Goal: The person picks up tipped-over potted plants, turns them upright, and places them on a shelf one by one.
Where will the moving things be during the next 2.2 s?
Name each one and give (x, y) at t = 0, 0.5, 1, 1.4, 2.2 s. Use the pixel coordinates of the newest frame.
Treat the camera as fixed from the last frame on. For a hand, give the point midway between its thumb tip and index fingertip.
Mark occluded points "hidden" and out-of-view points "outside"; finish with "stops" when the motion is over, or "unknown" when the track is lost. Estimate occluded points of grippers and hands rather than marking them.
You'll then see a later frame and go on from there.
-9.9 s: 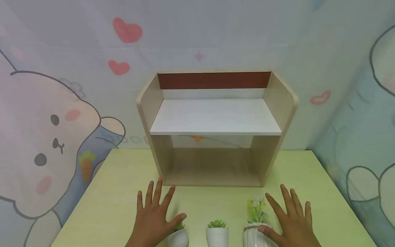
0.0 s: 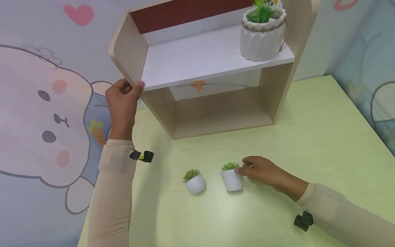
green succulent in tapered white pot: (232, 178) (232, 178) (232, 180) (236, 172) (237, 169)

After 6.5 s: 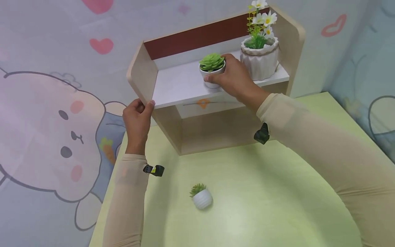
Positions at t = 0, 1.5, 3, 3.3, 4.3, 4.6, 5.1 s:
yellowish succulent in round white pot: (201, 196) (201, 196) (201, 196) (201, 195) (203, 190) (209, 188) (226, 181)
right hand: (212, 71) (220, 108) (212, 191) (205, 189) (202, 192) (208, 189) (223, 179)

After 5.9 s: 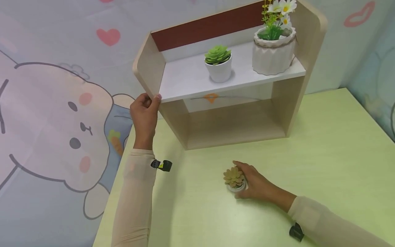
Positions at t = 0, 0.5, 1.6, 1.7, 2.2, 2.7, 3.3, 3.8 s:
yellowish succulent in round white pot: (235, 180) (233, 180) (198, 125) (194, 117) (176, 87) (172, 76) stops
right hand: (231, 176) (230, 178) (200, 128) (195, 121) (177, 95) (172, 83) (172, 82) (174, 79)

